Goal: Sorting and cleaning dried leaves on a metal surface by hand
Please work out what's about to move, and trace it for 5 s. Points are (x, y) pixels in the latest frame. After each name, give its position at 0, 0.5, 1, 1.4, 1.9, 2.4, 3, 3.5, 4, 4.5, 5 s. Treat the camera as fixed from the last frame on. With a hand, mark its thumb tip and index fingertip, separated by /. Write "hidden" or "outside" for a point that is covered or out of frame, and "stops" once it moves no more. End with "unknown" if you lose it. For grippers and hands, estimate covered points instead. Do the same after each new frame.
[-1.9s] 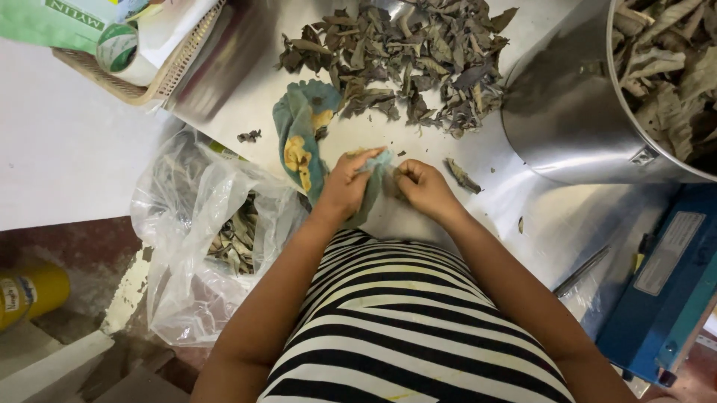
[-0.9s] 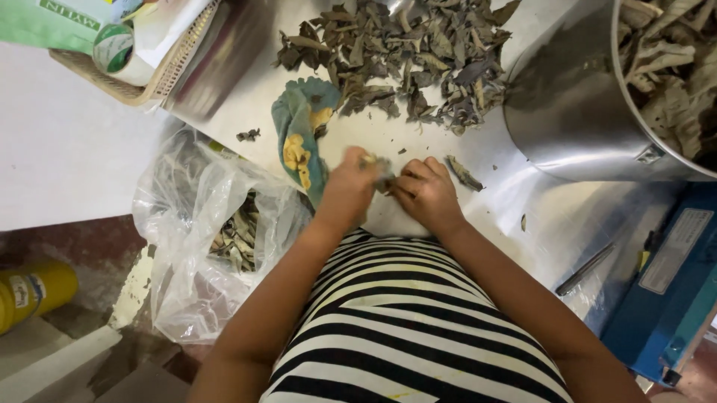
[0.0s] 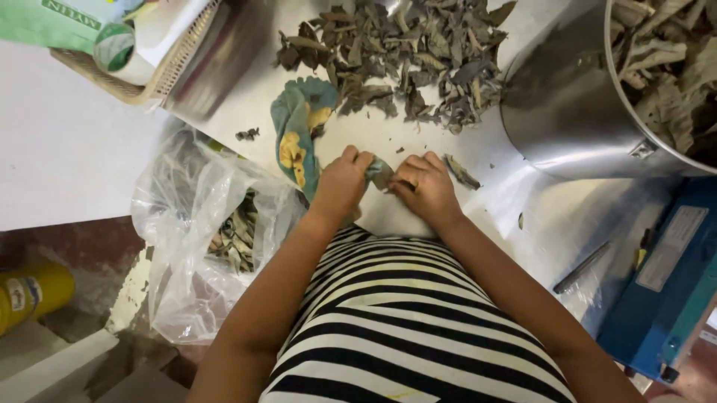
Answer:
teal and yellow wiping cloth: (371, 171) (374, 164) (382, 159) (368, 156) (339, 172) (376, 185) (357, 182) (338, 190) (341, 186) (341, 190) (380, 178)
narrow curled dried leaf: (462, 172) (462, 172) (462, 172) (462, 172) (462, 172) (462, 172) (462, 172) (462, 172) (462, 172) (449, 160) hidden
left hand: (364, 173)/(368, 162) (366, 163)/(369, 160) (375, 164)/(380, 157) (357, 175)/(367, 154) (332, 155)/(340, 139) (373, 176)/(382, 174) (357, 176)/(359, 173) (336, 184)/(338, 169) (339, 180)/(339, 167) (341, 181)/(340, 167) (389, 175)/(388, 173)
right hand: (388, 184)/(395, 184) (391, 183)/(396, 182) (396, 185)/(407, 164) (394, 188)/(406, 164) (390, 185)/(382, 169) (397, 185)/(382, 180) (389, 191)/(384, 178) (573, 130)/(558, 118) (493, 173)/(490, 164) (451, 172)/(455, 170) (401, 187)/(396, 182)

